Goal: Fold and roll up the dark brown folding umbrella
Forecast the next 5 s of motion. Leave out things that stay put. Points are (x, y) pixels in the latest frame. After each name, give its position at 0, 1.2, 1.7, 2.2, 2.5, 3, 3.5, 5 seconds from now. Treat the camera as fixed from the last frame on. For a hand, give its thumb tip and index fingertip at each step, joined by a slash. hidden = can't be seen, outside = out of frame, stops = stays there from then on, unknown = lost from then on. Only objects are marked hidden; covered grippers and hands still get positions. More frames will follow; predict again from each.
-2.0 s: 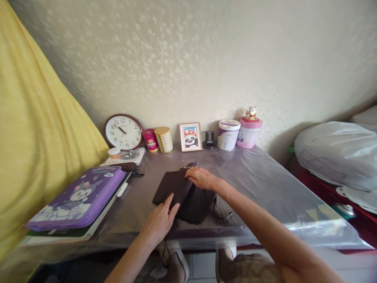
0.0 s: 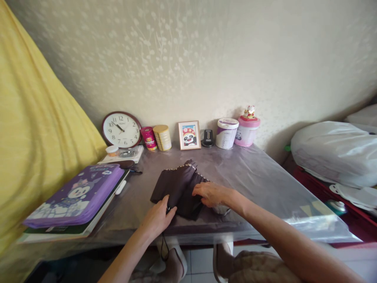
left hand: (174, 206)/(169, 196) (174, 207)/(170, 196) (174, 207)/(170, 196) (175, 212)/(172, 197) (178, 204)/(172, 201) (172, 201)/(170, 207) (168, 197)/(163, 189) (175, 202)/(172, 192)
right hand: (204, 198)/(194, 198) (206, 183)/(203, 185) (200, 177)/(196, 178) (189, 170)/(186, 170) (182, 169)/(179, 170) (183, 171)/(179, 172) (196, 178)/(192, 178) (204, 191)/(199, 193)

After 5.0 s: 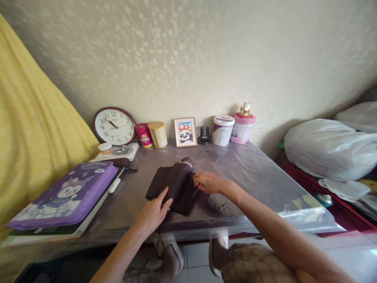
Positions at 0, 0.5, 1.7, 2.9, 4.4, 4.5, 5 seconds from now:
left hand: (171, 199)/(168, 188) (171, 198)/(168, 188) (172, 199)/(165, 200) (171, 193)/(171, 197) stops
right hand: (200, 187)/(195, 189) (200, 180)/(197, 182) (179, 169)/(174, 167) (197, 206)/(189, 192) (208, 185)/(202, 184) (209, 183)/(203, 183) (204, 180)/(202, 180)

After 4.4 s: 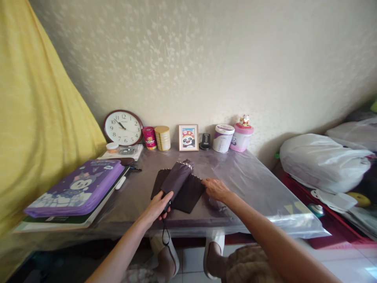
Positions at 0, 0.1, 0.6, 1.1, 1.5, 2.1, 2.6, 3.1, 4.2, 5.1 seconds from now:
dark brown folding umbrella: (177, 186) (177, 186) (177, 185) (182, 185) (185, 183) (190, 178) (185, 181) (186, 183) (186, 185) (187, 187)
left hand: (175, 191)/(173, 197) (175, 191)/(173, 197) (174, 191)/(172, 198) (175, 188)/(172, 200) (178, 195)/(178, 198) (178, 188)/(180, 197) (188, 201)/(182, 209) (188, 204)/(183, 209) (186, 206)/(182, 210) (185, 209)/(182, 201)
right hand: (208, 187)/(203, 186) (209, 186)/(203, 186) (205, 182)/(203, 182) (190, 173)/(188, 177) (191, 168)/(189, 170) (200, 160)/(197, 161) (192, 162)/(190, 163) (193, 165)/(192, 165) (191, 165)/(190, 165) (190, 166)/(189, 167)

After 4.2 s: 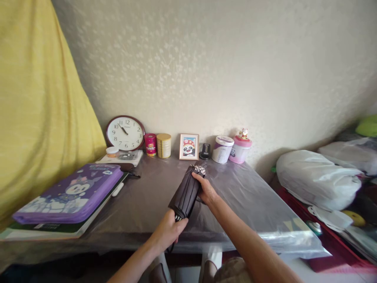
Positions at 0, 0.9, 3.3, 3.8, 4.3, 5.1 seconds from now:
dark brown folding umbrella: (187, 195) (188, 198) (178, 206) (178, 207) (178, 209) (170, 204)
left hand: (186, 218)/(182, 222) (185, 221)/(182, 212) (184, 203)/(185, 194) (183, 203)/(186, 199) (185, 210)/(187, 200) (174, 206)/(172, 189)

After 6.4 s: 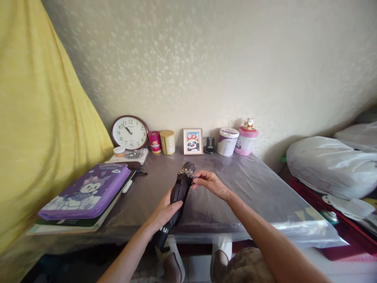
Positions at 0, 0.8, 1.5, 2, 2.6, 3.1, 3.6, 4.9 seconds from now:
dark brown folding umbrella: (177, 200) (179, 202) (181, 202) (180, 203) (192, 204) (196, 206) (201, 203) (188, 196)
left hand: (181, 200)/(181, 185) (182, 208)/(178, 187) (182, 208)/(179, 187) (185, 203)/(185, 191) (197, 203)/(198, 201) (204, 214)/(200, 201) (205, 211)/(202, 211) (194, 199)/(191, 200)
right hand: (195, 181)/(195, 181) (185, 188)/(188, 189) (186, 186)/(189, 186) (194, 177)/(197, 173) (201, 171)/(203, 173) (203, 172)/(206, 173) unknown

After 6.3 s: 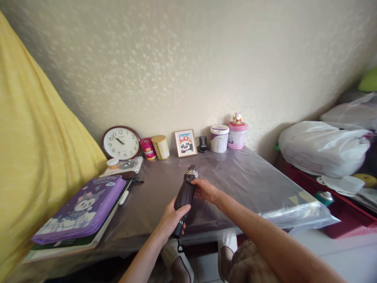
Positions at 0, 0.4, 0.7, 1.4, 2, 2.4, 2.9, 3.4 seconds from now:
left hand: (190, 204)/(186, 198) (190, 204)/(186, 199) (189, 203)/(185, 199) (190, 204)/(185, 196) (185, 200)/(184, 201) (188, 203)/(182, 194) (186, 206)/(180, 189) (182, 205)/(177, 187)
right hand: (191, 183)/(190, 184) (192, 183)/(191, 184) (193, 184)/(192, 182) (190, 177)/(190, 181) (190, 181)/(190, 177) (189, 175)/(192, 173) (190, 180)/(193, 177) (190, 180)/(192, 180)

